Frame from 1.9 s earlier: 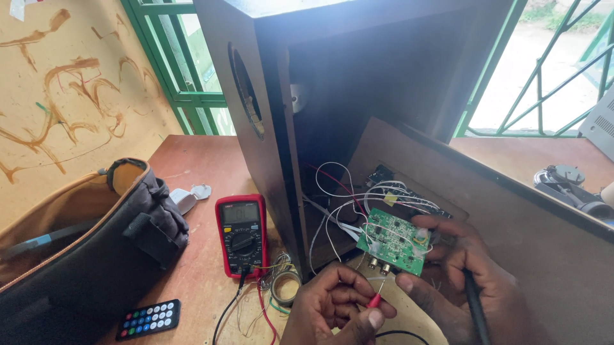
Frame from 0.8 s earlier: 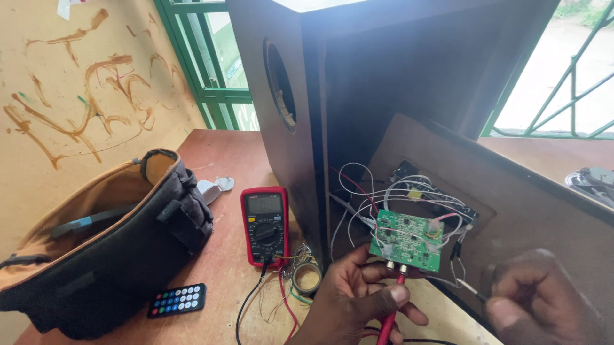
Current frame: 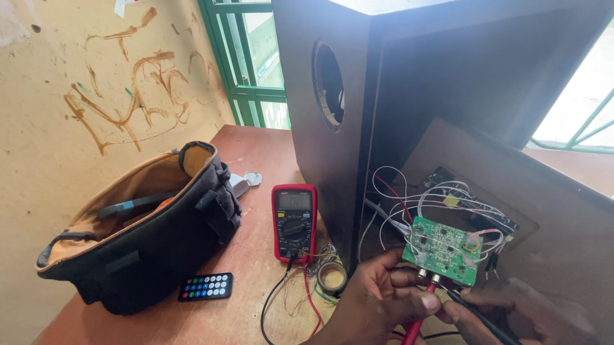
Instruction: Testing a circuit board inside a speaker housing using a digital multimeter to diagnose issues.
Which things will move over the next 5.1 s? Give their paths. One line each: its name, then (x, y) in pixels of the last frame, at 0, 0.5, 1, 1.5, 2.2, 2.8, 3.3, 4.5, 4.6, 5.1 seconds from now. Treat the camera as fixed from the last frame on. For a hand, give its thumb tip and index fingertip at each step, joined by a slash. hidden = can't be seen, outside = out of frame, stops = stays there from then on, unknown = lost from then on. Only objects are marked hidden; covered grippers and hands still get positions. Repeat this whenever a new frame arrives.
green circuit board: (442, 250) (441, 250) (438, 248) (438, 251) (446, 253) (439, 253) (436, 254) (423, 265) stops
red multimeter probe: (418, 319) (418, 319) (415, 317) (409, 314) (413, 309) (377, 273) (377, 266) (394, 274) stops
black multimeter probe: (482, 318) (483, 320) (481, 319) (549, 310) (512, 295) (496, 282) (492, 279) (488, 295) (485, 291) (480, 299)
left hand: (439, 303)/(440, 255) (439, 303)/(439, 258) (436, 300)/(437, 258) (432, 295)/(436, 259) (435, 293)/(427, 291) (393, 255)/(391, 254) (378, 257)/(394, 264) (402, 264)/(407, 269) (405, 269)/(405, 269) (414, 274)/(401, 269)
right hand: (466, 335)/(454, 318) (454, 314)/(448, 298) (449, 312)/(453, 294) (500, 301)/(496, 282) (450, 296)/(471, 234) (442, 294)/(463, 244) (446, 293)/(463, 246) (433, 302)/(458, 262) (431, 314)/(453, 273) (435, 310)/(447, 285)

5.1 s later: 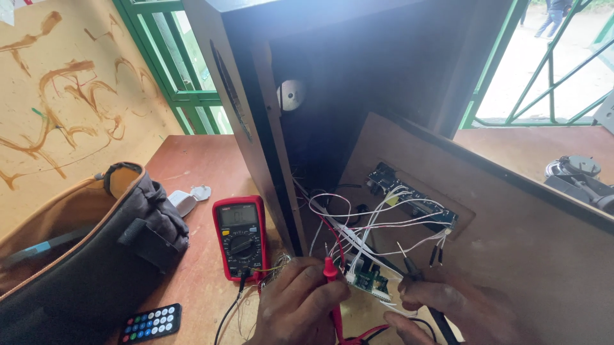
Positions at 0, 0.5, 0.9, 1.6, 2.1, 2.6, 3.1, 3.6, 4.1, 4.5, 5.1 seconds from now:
green circuit board: (368, 278) (371, 278) (380, 278) (394, 278) (393, 264) (390, 262) (392, 265) (396, 266) (398, 266) (401, 266) (404, 268)
red multimeter probe: (335, 297) (336, 298) (340, 294) (369, 276) (351, 266) (356, 295) (353, 318) (369, 323) (371, 324) (364, 327) (358, 329)
black multimeter probe: (432, 305) (431, 307) (433, 314) (451, 289) (466, 281) (463, 277) (476, 280) (485, 277) (495, 282) (497, 279) (501, 271)
left hand: (359, 293)/(346, 289) (326, 286)/(348, 290) (337, 283)/(354, 284) (380, 265)/(389, 268) (353, 267)/(369, 250) outside/(377, 292) (376, 317)/(383, 295) (390, 335)/(386, 301) (394, 329)/(393, 305) (391, 330)/(392, 309) (390, 330)/(396, 314)
right hand: (390, 321)/(398, 295) (393, 311)/(399, 301) (405, 316)/(401, 311) (401, 293)/(420, 276) (407, 279)/(435, 268) (421, 283)/(434, 263) (425, 281)/(439, 254) (429, 270)/(440, 247) (439, 270)/(445, 250) (439, 268)/(443, 247) (454, 248)/(438, 235)

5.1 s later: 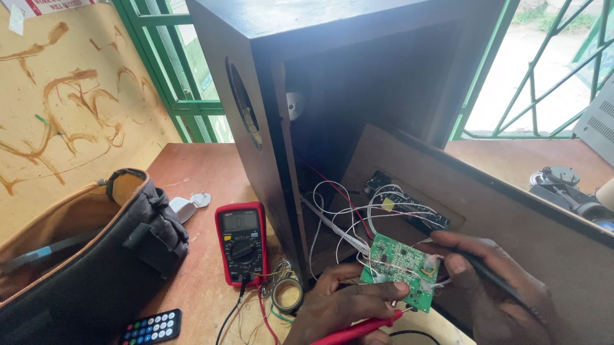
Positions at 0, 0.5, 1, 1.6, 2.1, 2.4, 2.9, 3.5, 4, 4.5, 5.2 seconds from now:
green circuit board: (400, 271) (393, 264) (383, 254) stops
red multimeter probe: (359, 329) (336, 317) (329, 305) (326, 298) (326, 302) stops
black multimeter probe: (489, 274) (532, 283) (496, 289) (486, 288) (482, 289) (481, 287) (477, 283) (470, 280) stops
left hand: (389, 328)/(394, 314) (377, 315)/(376, 297) (368, 300)/(367, 283) (358, 293)/(362, 275) (364, 286)/(364, 279) (367, 291)/(366, 278) (368, 281)/(364, 280) (367, 288)/(366, 281) (365, 292)/(363, 281) stops
right hand: (447, 253)/(432, 241) (497, 274)/(480, 250) (461, 290)/(430, 271) (427, 284)/(415, 269) (424, 286)/(411, 268) (423, 284)/(408, 270) (420, 281)/(408, 265) (419, 277)/(400, 268) stops

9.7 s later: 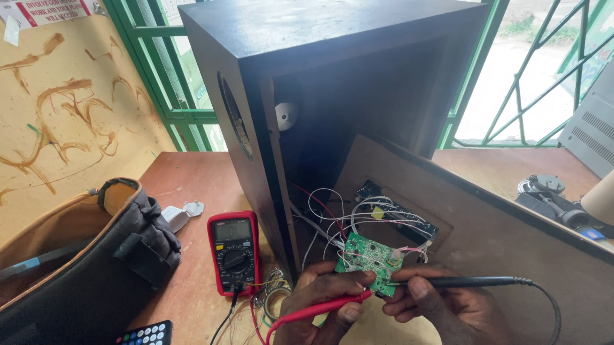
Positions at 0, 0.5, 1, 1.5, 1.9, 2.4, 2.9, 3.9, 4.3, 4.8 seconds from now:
black multimeter probe: (459, 282) (457, 282) (457, 282) (456, 282) (456, 282) (456, 284) (451, 286) stops
left hand: (360, 303)/(359, 290) (360, 302)/(360, 292) (353, 299)/(356, 286) (354, 299)/(357, 287) (355, 300)/(358, 287) (355, 299)/(358, 288) (343, 310)/(352, 285) (354, 300)/(360, 288) stops

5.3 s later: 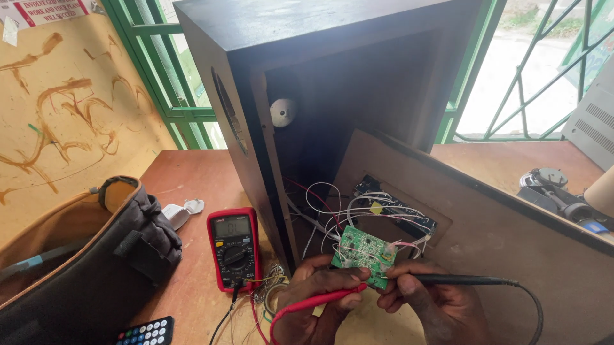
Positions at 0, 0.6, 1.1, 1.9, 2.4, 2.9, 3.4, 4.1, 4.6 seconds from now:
green circuit board: (365, 256) (361, 260) (361, 261) (362, 259) (363, 259) (362, 258) (364, 264) (377, 282) (377, 283)
red multimeter probe: (320, 299) (315, 296) (320, 302) (316, 304) (319, 306) (317, 302) (317, 303) (321, 323) (320, 323)
black multimeter probe: (449, 280) (445, 280) (447, 282) (450, 278) (447, 275) (445, 276) (455, 298) (437, 294) (432, 296)
left hand: (361, 295)/(357, 285) (348, 294)/(351, 280) (353, 300)/(354, 284) (351, 299)/(354, 286) (354, 302)/(354, 287) (352, 296)/(352, 283) (352, 297)/(355, 287) (361, 321)/(364, 308) (364, 321)/(365, 308)
right hand: (404, 279)/(388, 273) (410, 282)/(390, 275) (410, 286)/(391, 276) (408, 279)/(389, 274) (408, 276)/(388, 274) (404, 277)/(386, 273) (416, 279)/(407, 265) (397, 279)/(394, 253) (388, 293)/(397, 259)

